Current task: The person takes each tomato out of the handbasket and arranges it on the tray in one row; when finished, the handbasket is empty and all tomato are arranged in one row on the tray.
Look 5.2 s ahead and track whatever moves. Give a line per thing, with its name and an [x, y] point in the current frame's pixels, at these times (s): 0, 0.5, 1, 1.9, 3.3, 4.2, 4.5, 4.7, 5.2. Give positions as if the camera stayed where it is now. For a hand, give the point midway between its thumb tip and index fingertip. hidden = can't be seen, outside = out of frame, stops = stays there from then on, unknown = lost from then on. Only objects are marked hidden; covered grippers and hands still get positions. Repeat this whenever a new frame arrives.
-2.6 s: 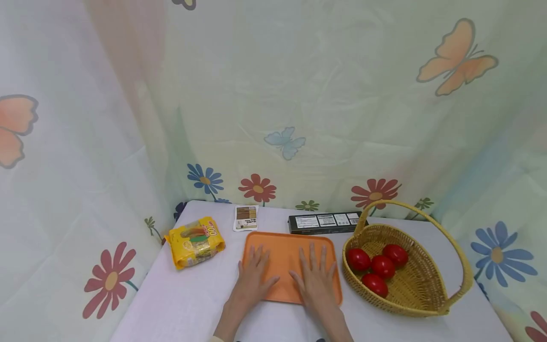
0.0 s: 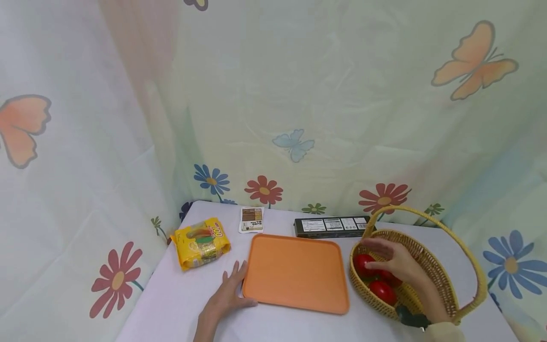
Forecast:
red tomato: [364, 265] [364, 265] [365, 264] [369, 259] [344, 252] [296, 260] [280, 267] [274, 267] [268, 265]
right hand: [374, 251] [377, 257] [376, 262] [379, 257] [351, 250] [301, 259] [285, 267] [280, 267] [272, 265]

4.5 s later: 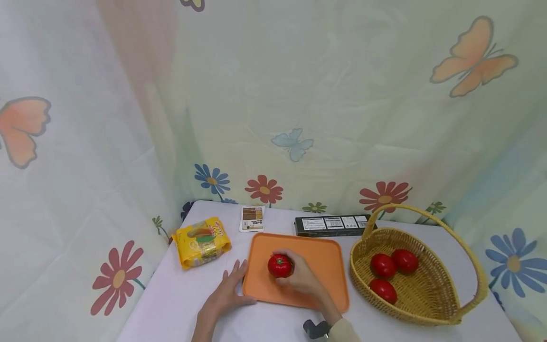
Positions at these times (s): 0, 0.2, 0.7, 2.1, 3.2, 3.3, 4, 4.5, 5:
red tomato: [280, 266] [274, 266] [268, 264] [261, 258] stops
right hand: [285, 266] [280, 266] [272, 264] [269, 252] [293, 251] [298, 250] [348, 249] [370, 255] [387, 259]

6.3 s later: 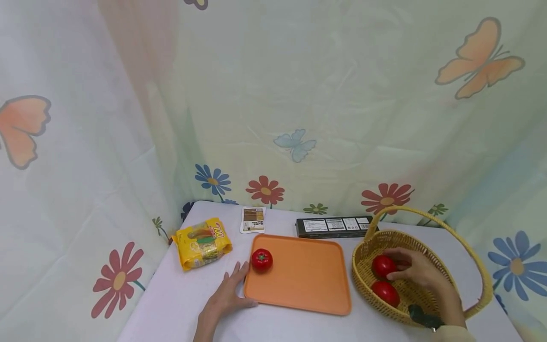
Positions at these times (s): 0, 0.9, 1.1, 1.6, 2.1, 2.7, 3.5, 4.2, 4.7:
red tomato: [385, 267] [383, 266] [383, 266] [384, 268] [385, 268] [386, 266] [378, 262] [367, 257] [350, 248]
right hand: [396, 263] [391, 264] [391, 265] [391, 266] [392, 265] [393, 263] [385, 260] [373, 256] [359, 249]

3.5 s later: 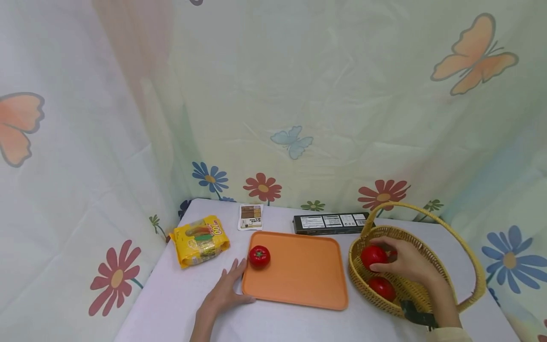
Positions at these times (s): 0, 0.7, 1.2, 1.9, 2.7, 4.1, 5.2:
red tomato: [373, 257] [363, 252] [346, 244] [330, 245] [309, 254] [282, 261] [282, 260]
right hand: [381, 256] [369, 251] [355, 245] [336, 243] [314, 252] [285, 261] [286, 260]

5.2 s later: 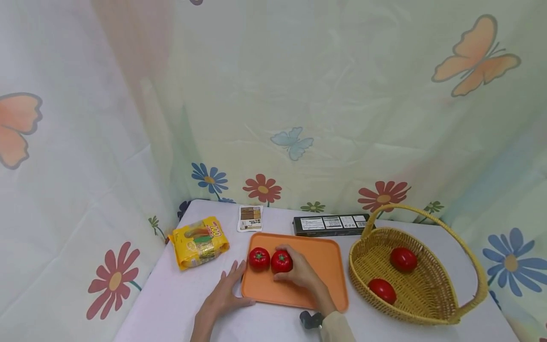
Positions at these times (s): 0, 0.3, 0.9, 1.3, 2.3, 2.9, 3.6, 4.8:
right hand: [285, 262] [286, 262] [285, 261] [289, 255] [320, 253] [377, 256] [397, 249] [401, 249]

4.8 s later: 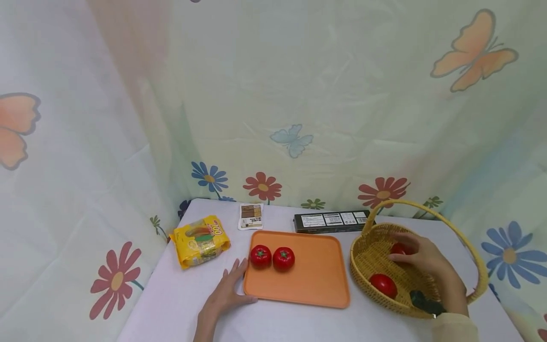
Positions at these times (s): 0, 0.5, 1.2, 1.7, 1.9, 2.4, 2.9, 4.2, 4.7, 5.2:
red tomato: [403, 253] [403, 253] [403, 253] [397, 252] [395, 252] [395, 252] [395, 252] [390, 245] [384, 250] [368, 250]
right hand: [401, 244] [408, 248] [413, 252] [410, 252] [409, 251] [408, 251] [408, 248] [400, 240] [392, 246] [378, 247]

